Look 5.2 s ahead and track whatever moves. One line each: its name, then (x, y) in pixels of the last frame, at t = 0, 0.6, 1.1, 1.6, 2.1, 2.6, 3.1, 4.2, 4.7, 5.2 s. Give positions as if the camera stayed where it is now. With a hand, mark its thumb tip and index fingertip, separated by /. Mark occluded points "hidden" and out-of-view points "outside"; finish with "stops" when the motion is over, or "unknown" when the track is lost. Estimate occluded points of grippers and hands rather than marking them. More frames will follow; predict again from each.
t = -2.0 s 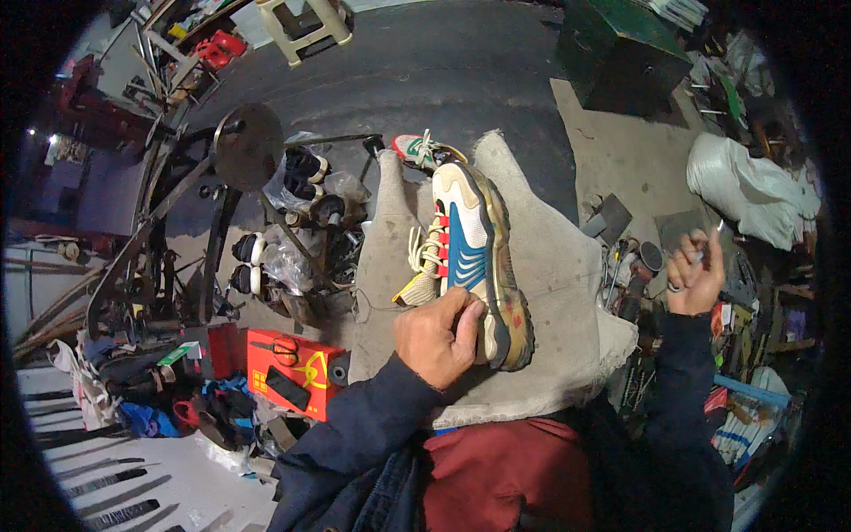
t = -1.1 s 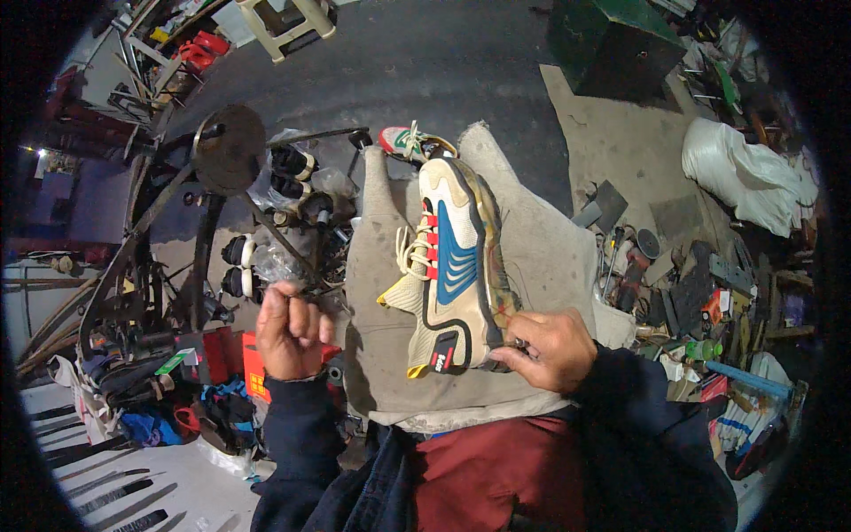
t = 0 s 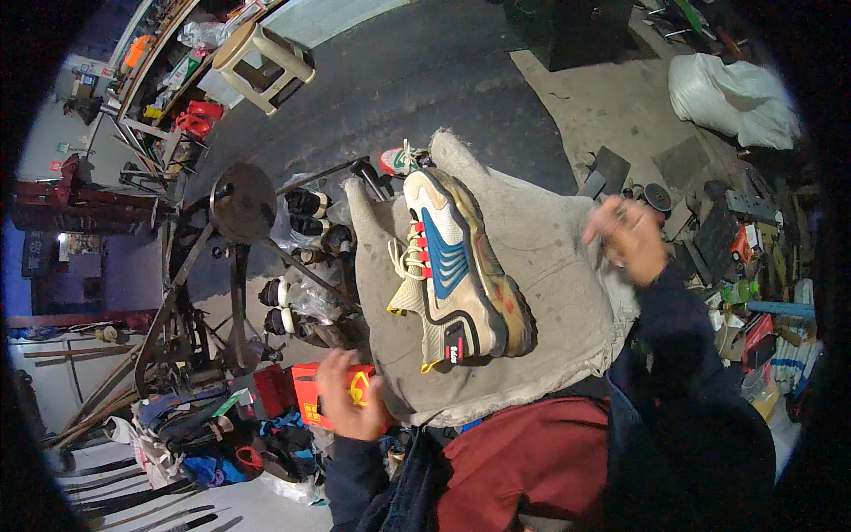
beige and blue sneaker: (455, 271) (450, 272) (450, 275) (453, 277) (466, 274) (474, 267) (470, 264) (470, 280) (466, 258) (484, 243)
metal stitching awl: (534, 322) (545, 338) (543, 333) (540, 318) (528, 319) (554, 309) (551, 309) hidden (525, 302) (531, 262)
thin dark thread: (548, 266) (582, 242) stops
left hand: (375, 380)/(347, 359) (456, 368)/(437, 335) (494, 341)/(489, 332) (496, 337)/(495, 336) (494, 336)/(492, 332) (489, 326)/(492, 320) (500, 328)/(498, 322) (491, 348)/(484, 332) (469, 330)/(478, 311) (385, 306)/(388, 284)
right hand: (593, 222)/(594, 233) (545, 344)/(522, 314) (552, 342)/(525, 317) (556, 316)/(523, 311) (546, 320)/(516, 312) (551, 316)/(525, 309) (546, 317)/(527, 308) (507, 340)/(496, 323) (528, 301)/(519, 298) (533, 257)/(530, 258)

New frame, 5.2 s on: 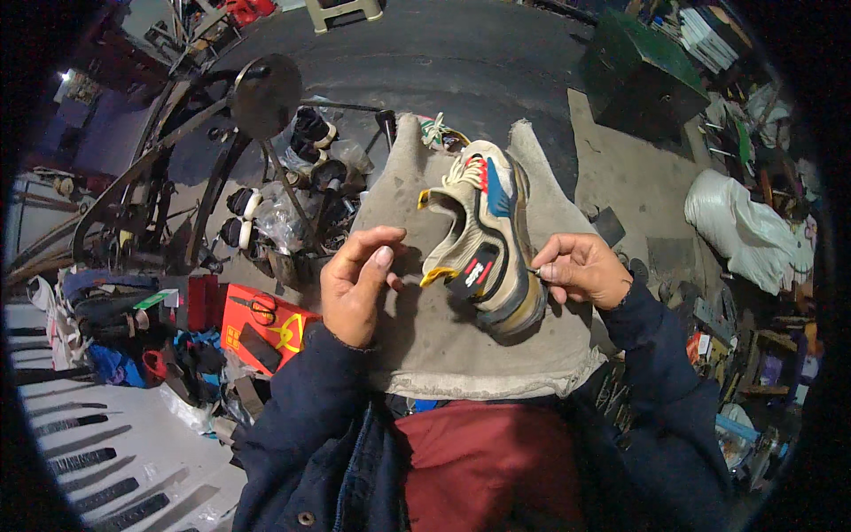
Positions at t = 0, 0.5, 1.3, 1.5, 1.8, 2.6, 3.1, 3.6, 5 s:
beige and blue sneaker: (489, 237) (497, 233) (480, 237) (472, 238) (470, 236) (469, 232) (479, 218) (478, 215) (475, 210)
metal stitching awl: (537, 271) (557, 257) (526, 276) (510, 287) (506, 286) (507, 286) (515, 237) (528, 230) (522, 243)
left hand: (388, 252)/(398, 232) (497, 314)/(453, 249) (455, 320)/(440, 304) (396, 305)/(389, 308) (341, 294)/(337, 283) (472, 299)/(468, 282) (464, 234)/(464, 215) (494, 283)/(439, 189) (494, 278)/(478, 268)
right hand: (543, 268)/(536, 267) (563, 250)/(554, 250) (529, 277)/(526, 274) (516, 288)/(513, 288) (513, 292)/(512, 290) (512, 292)/(511, 290) (524, 234)/(519, 235) (530, 217)/(523, 219) (525, 240)/(526, 234)

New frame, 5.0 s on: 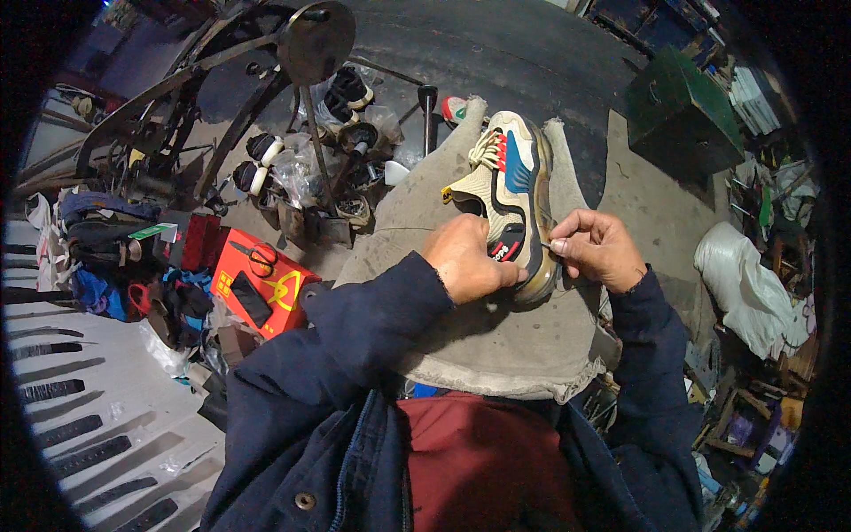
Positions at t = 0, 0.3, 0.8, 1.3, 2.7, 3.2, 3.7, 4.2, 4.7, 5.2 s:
beige and blue sneaker: (512, 202) (513, 201) (515, 202) (515, 199) (530, 206) (518, 205) (514, 206) (510, 201) stops
metal stitching awl: (551, 246) (550, 245) (547, 248) (539, 246) (595, 253) (588, 249) (565, 250) (541, 249) (534, 250) (547, 267)
left hand: (518, 274)/(502, 260) (516, 275)/(501, 260) (520, 273)/(519, 257) (520, 274)/(523, 254) (546, 247)/(553, 230) (536, 242)/(541, 225) (527, 250)/(530, 246) (518, 259)/(523, 231) (513, 254)/(520, 224) (507, 274)/(509, 246)
right hand: (555, 244)/(555, 238) (553, 245)/(554, 238) (548, 245)/(548, 239) (545, 246)/(543, 242) (599, 249)/(594, 244) (592, 243)/(589, 241) (572, 250)/(569, 246) (549, 252)/(545, 252) (542, 253)/(537, 255) (545, 275)/(547, 265)

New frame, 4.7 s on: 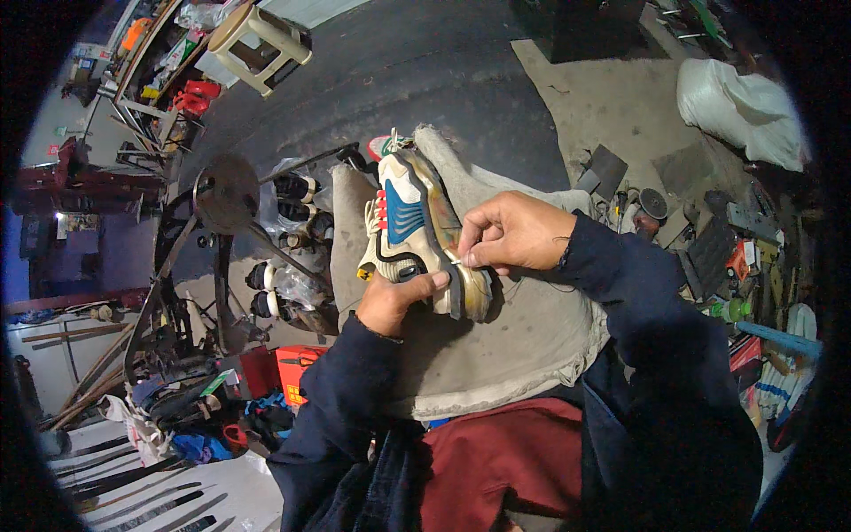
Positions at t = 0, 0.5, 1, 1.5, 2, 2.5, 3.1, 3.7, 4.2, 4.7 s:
metal stitching awl: (463, 261) (482, 269) (493, 284) (497, 272) (494, 268) (637, 240) (503, 303) (495, 297) stops
thin dark thread: hidden hidden hidden hidden hidden (547, 231) (513, 249) hidden hidden hidden
left hand: (443, 277)/(443, 242) (452, 295)/(447, 267) (462, 314)/(464, 295) (451, 310)/(458, 294) (452, 310)/(459, 295) (452, 311)/(455, 300) (457, 315)/(458, 304) (463, 315)/(463, 304) (459, 314)/(459, 308) (454, 303)/(457, 301)
right hand: (468, 260)/(471, 261) (482, 279)/(484, 265) (475, 304)/(494, 272) (473, 303)/(506, 260) (468, 303)/(500, 263) (625, 260)/(646, 239) (519, 311)/(482, 281) (522, 294)/(488, 289) (519, 293)/(471, 288) (504, 295)/(474, 288)

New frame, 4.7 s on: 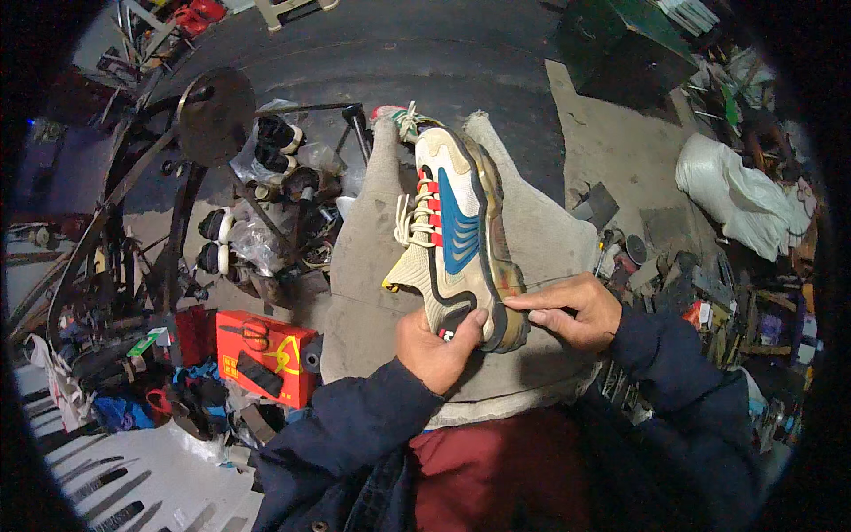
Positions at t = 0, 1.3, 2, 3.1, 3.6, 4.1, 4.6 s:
beige and blue sneaker: (459, 239) (463, 236) (470, 215) (467, 249) (480, 227) (478, 216) (470, 224)
metal stitching awl: (529, 311) (526, 310) hidden (518, 295) hidden hidden hidden
left hand: (482, 313)/(483, 312) (496, 323)/(491, 304) (507, 302)/(501, 268) (423, 311)/(423, 313) (477, 270)/(473, 259) (489, 268)/(482, 251) (496, 269)/(494, 257)
right hand: (536, 316)/(509, 303) (546, 315)/(520, 302) (514, 290)/(514, 285) (528, 299)/(532, 286) (527, 285)/(534, 273) (524, 289)/(546, 265) (537, 269)/(583, 251)

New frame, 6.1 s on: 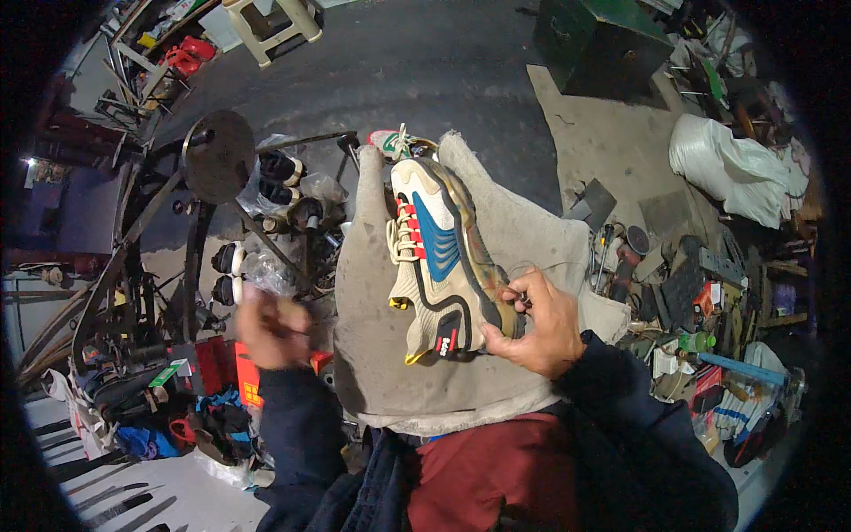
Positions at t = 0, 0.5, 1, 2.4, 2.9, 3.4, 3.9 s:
beige and blue sneaker: (445, 263) (444, 252) (447, 254) (446, 258) (444, 261) (442, 268) (462, 280)
metal stitching awl: (521, 301) (509, 331) (540, 320) (500, 363) (498, 363) (504, 348) hidden
thin dark thread: (521, 266) (532, 278) (355, 316) (376, 339) (377, 351) (414, 385) hidden
left hand: (246, 287)/(267, 310) (472, 329)/(482, 317) (459, 302)/(457, 298) (162, 340)/(179, 326) (200, 351)/(216, 346) (296, 371)/(272, 345) (461, 370)/(465, 344)
right hand: (487, 329)/(512, 296) (509, 340)/(502, 323) (534, 330)/(537, 311) (482, 345)/(500, 356) (484, 355)/(493, 357) (483, 346)/(502, 352) (604, 275)/(591, 281)

